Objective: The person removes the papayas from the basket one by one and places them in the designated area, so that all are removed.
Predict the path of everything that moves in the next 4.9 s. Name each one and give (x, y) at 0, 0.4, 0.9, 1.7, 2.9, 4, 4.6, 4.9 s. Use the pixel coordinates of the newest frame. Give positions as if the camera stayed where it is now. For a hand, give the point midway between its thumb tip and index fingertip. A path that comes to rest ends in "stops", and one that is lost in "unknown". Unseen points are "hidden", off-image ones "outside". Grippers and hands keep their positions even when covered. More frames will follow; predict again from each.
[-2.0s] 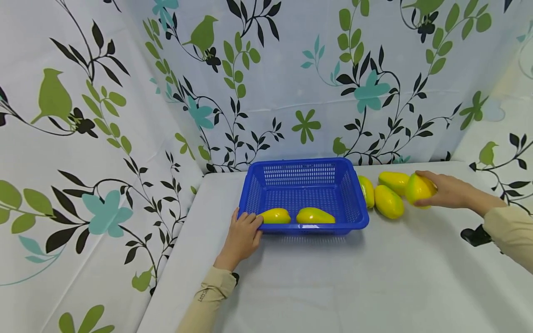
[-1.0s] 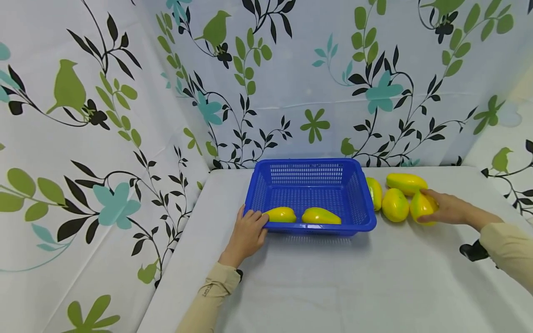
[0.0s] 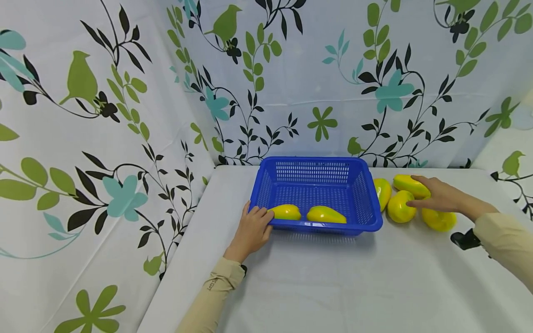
yellow papaya: (285, 213) (285, 213) (285, 213) (285, 213) (281, 211) (302, 204) (325, 203) (340, 200)
right hand: (403, 191) (373, 181) (328, 181) (282, 197) (276, 212) (298, 203) (322, 201) (337, 198)

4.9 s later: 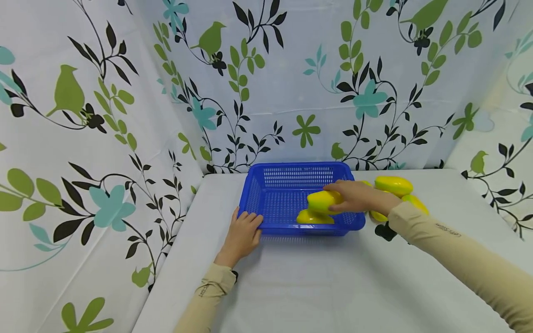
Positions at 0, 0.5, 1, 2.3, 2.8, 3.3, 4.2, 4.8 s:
yellow papaya: (325, 202) (344, 196) (371, 193) (380, 225) (376, 227) stops
right hand: (321, 200) (340, 194) (367, 190) (373, 223) (369, 224) (370, 214) (341, 191) (312, 204)

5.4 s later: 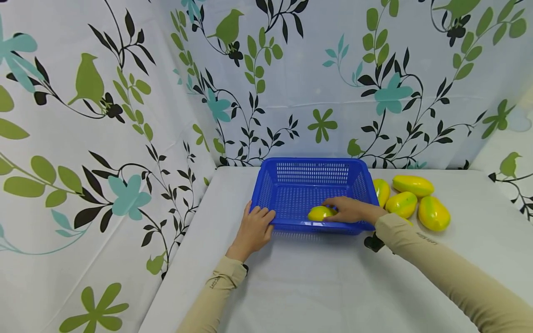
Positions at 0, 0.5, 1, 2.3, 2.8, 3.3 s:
yellow papaya: (326, 215) (328, 212) (340, 204) (416, 209) (441, 233) (438, 240)
right hand: (318, 213) (319, 210) (331, 200) (410, 205) (430, 226) (426, 232)

